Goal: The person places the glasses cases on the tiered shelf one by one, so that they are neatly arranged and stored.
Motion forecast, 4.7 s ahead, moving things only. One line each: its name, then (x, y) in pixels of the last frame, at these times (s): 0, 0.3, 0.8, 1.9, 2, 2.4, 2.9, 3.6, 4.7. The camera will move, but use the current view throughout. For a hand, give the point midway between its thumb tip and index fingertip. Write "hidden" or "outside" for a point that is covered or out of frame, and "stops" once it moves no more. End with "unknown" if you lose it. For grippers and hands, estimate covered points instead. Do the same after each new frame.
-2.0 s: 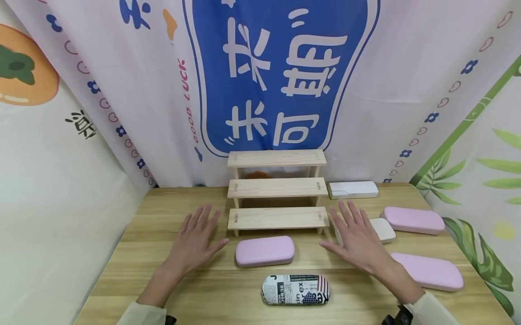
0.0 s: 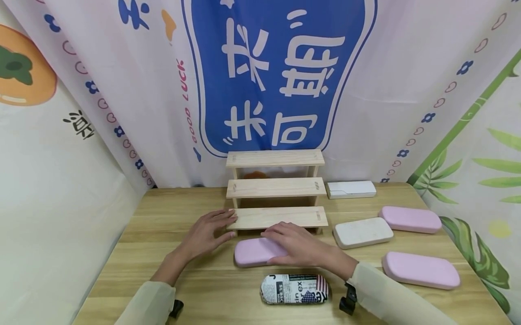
pink glasses case: (263, 252) (263, 252) (264, 252) (263, 250) (263, 248) (261, 239) (260, 220) (254, 193) (248, 168)
right hand: (257, 248) (255, 250) (257, 251) (259, 249) (258, 247) (258, 238) (258, 220) (251, 192) (244, 167)

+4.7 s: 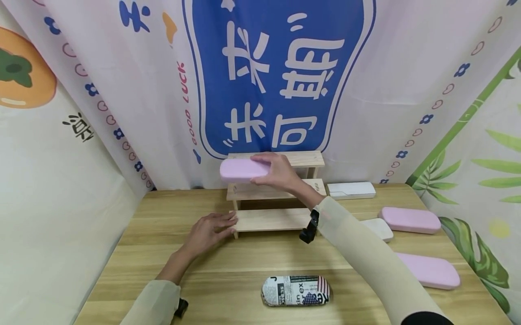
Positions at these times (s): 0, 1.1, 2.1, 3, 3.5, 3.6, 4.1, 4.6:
pink glasses case: (248, 170) (244, 159) stops
right hand: (244, 169) (239, 158) (238, 155) (235, 159) (243, 171) (244, 175) (251, 196) (260, 222)

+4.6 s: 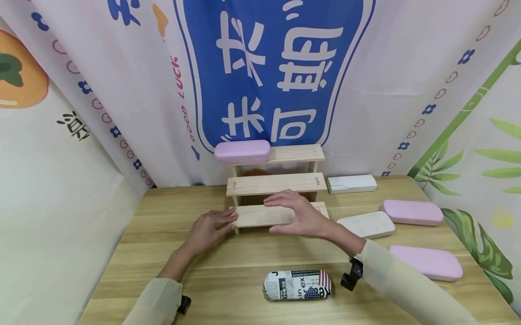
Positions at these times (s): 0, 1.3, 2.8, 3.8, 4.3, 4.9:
newspaper-print glasses case: (297, 284) (297, 284) (297, 285) (297, 278) (298, 266) (299, 248)
right hand: (260, 217) (286, 268) (291, 285) (292, 275) (293, 264) (294, 246)

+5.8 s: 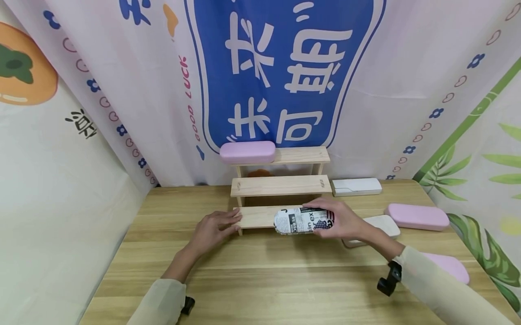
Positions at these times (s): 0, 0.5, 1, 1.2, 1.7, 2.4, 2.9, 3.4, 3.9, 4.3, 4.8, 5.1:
newspaper-print glasses case: (304, 220) (304, 204) (306, 187) (307, 180) (309, 161) (305, 153) stops
right hand: (301, 219) (301, 204) (303, 186) (304, 179) (306, 161) (302, 153) (301, 151) (300, 148) (300, 147) (304, 146) (312, 150) (317, 155)

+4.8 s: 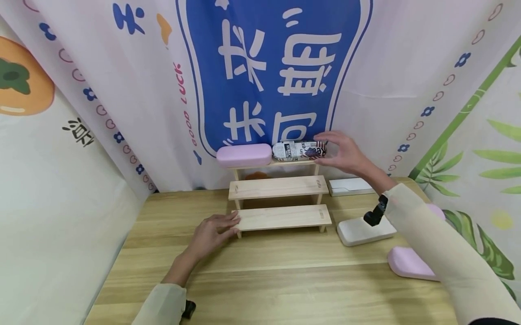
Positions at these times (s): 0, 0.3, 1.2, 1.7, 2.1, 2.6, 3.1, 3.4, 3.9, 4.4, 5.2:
right hand: (308, 152) (312, 156) (332, 182) (335, 197) (339, 208) (346, 217) (353, 225) (354, 228) (355, 230) (354, 231) (358, 223)

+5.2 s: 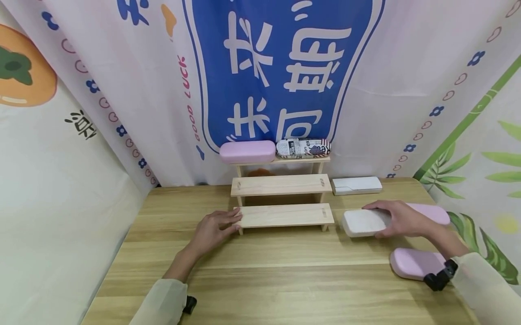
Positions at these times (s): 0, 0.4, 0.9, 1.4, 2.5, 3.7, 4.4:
white rounded glasses case: (372, 222) (370, 217) (366, 210) (358, 202) (330, 194) (305, 188) (288, 185)
right hand: (361, 223) (359, 218) (357, 210) (348, 203) (321, 194) (296, 188) (280, 185)

